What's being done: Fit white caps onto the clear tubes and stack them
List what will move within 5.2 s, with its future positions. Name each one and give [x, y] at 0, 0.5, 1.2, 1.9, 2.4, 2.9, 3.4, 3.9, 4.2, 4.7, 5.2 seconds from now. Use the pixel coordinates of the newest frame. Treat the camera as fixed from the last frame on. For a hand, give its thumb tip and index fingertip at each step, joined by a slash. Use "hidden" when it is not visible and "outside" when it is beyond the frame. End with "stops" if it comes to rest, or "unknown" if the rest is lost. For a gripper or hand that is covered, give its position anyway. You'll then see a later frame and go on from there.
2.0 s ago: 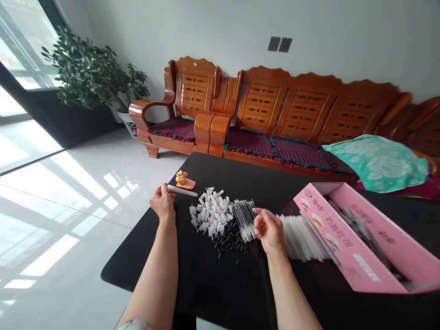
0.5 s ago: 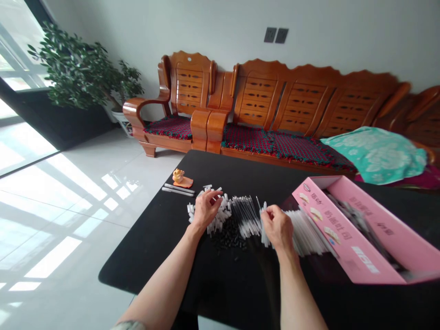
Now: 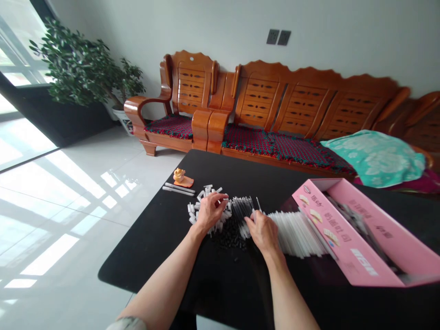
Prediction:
clear pen tube: [263, 218] [262, 219] [254, 233] [276, 207] [271, 208] [262, 210] [257, 210] [263, 209] stops
thin ink refill: hidden hidden [234, 214] [240, 218] [242, 218] [237, 221] [248, 216] hidden hidden hidden hidden
left hand: [226, 201]/[229, 199] [227, 201]/[231, 200] [235, 203]/[237, 208] [240, 217]/[246, 218] [242, 222]/[247, 224] [234, 203]/[246, 206] [245, 218]/[245, 208] [236, 225]/[236, 220] [235, 227]/[235, 223] [236, 210]/[236, 206] [238, 210]/[237, 208]
right hand: [248, 218]/[251, 221] [251, 218]/[252, 221] [250, 211]/[243, 218] [276, 207]/[276, 200] [272, 207]/[271, 199] [263, 208]/[261, 203] [257, 210]/[255, 204] [264, 209]/[263, 204] [264, 209]/[262, 204] [263, 209]/[263, 204] [261, 210]/[260, 207]

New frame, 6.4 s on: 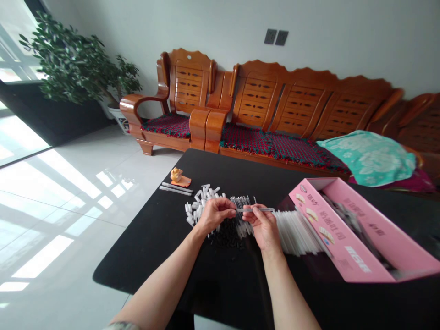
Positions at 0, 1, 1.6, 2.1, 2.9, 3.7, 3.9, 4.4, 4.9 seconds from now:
small black pen tip: [236, 211] [236, 210] [235, 210] [236, 210] [235, 210] [236, 210] [236, 210] [237, 211] [242, 220]
left hand: [238, 212]/[235, 210] [236, 207]/[232, 214] [235, 207]/[231, 217] [236, 209]/[232, 216] [235, 206]/[232, 215] [236, 208]/[233, 212] [236, 210]/[232, 216] [236, 210]/[232, 215] [228, 201]/[228, 202]

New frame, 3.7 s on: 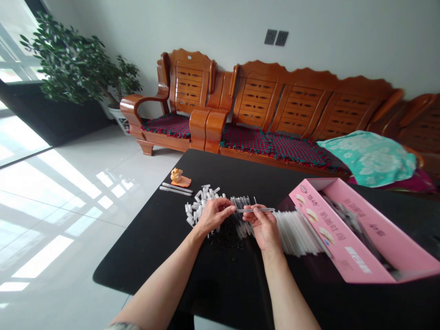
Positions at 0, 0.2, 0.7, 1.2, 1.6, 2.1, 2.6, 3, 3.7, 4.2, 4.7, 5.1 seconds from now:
clear pen tube: [256, 210] [256, 210] [256, 210] [258, 212] [254, 219] [253, 220] [252, 221] [250, 217] [243, 219] [240, 217] [240, 217] [237, 213]
small black pen tip: [236, 211] [237, 211] [237, 212] [242, 221] [262, 242] [260, 242] [258, 243] [253, 239] hidden hidden hidden hidden
white pen cap: hidden hidden hidden hidden hidden hidden hidden [222, 201] [227, 201] [229, 203] stops
left hand: [236, 209]/[233, 212] [236, 210]/[232, 217] [237, 211]/[232, 215] [228, 202]/[228, 202] [214, 197]/[215, 195] [220, 204]/[219, 201] [222, 205]/[220, 203] [222, 201]/[221, 202] [225, 198]/[228, 198] [230, 201]/[233, 199] [232, 203]/[234, 200] [234, 203]/[237, 201]
right hand: [255, 208]/[254, 207] [255, 209]/[254, 207] [255, 208]/[254, 207] [258, 207]/[255, 205] [253, 211]/[246, 206] [251, 212]/[244, 208] [250, 211]/[243, 208] [252, 210]/[243, 205] [241, 217]/[234, 210] [239, 217]/[234, 206] [239, 218]/[233, 207] [242, 217]/[235, 210]

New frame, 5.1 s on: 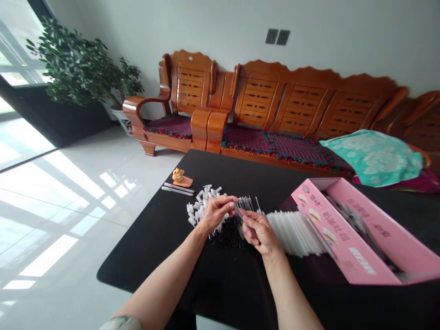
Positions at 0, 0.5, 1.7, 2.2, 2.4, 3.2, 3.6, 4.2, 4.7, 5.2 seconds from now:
clear pen tube: [239, 213] [174, 188] [172, 195] stops
white pen cap: [234, 204] hidden [162, 192] stops
clear pen tube: hidden hidden [264, 230] [257, 213] [258, 210] [261, 209] [262, 209] [264, 208] stops
thin ink refill: hidden hidden hidden hidden hidden hidden [240, 215] [226, 198] [237, 202] [246, 204]
left hand: [235, 203]/[239, 201] [173, 181]/[172, 177] [185, 186]/[185, 179] [223, 203]/[226, 202] [228, 212]/[233, 211] [240, 217]/[245, 219] [239, 217]/[240, 219] [227, 196]/[222, 194] [233, 200]/[231, 200] [234, 202]/[235, 200]
right hand: [244, 217]/[237, 210] [256, 209]/[249, 205] [264, 218]/[264, 223] [261, 207]/[258, 208] [262, 207]/[262, 205] [263, 208]/[264, 205] [265, 208]/[265, 204] stops

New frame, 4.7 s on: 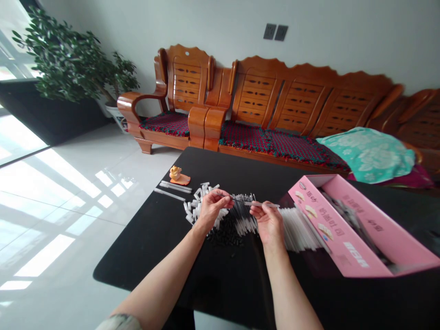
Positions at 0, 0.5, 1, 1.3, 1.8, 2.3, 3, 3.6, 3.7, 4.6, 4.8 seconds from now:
clear pen tube: [261, 204] [264, 205] [268, 205] [265, 207] [252, 214] [252, 212] [257, 205] [251, 214] [248, 220] [254, 217] [253, 217]
thin ink refill: [234, 199] [243, 201] [259, 206] hidden hidden hidden hidden hidden hidden hidden hidden
left hand: [230, 197]/[228, 197] [231, 200]/[232, 197] [229, 200]/[229, 187] [219, 196]/[221, 191] [229, 205]/[228, 201] [228, 202]/[228, 198] [232, 203]/[231, 200] [232, 202]/[229, 198] [230, 200]/[229, 197] [228, 215]/[233, 214] [228, 214]/[232, 217]
right hand: [262, 206]/[264, 203] [263, 205]/[264, 203] [270, 204]/[270, 203] [268, 204]/[266, 202] [252, 208]/[244, 200] [253, 206]/[247, 200] [259, 204]/[259, 202] [252, 209]/[248, 207] [248, 212]/[240, 212] [252, 211]/[243, 207] [251, 211]/[244, 207]

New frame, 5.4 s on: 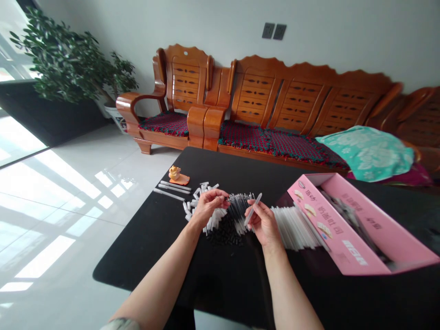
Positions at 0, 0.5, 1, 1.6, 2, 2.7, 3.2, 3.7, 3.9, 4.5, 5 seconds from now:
small black pen tip: [228, 199] [232, 202] [235, 206] stops
left hand: [225, 197]/[227, 197] [232, 202]/[233, 202] [235, 204]/[234, 205] [236, 206]/[234, 206] [237, 206]/[234, 207] [237, 207]/[234, 207] [235, 206]/[229, 214] [238, 210]/[233, 209] [235, 204]/[232, 206] [235, 204]/[232, 211] [236, 206]/[232, 212]

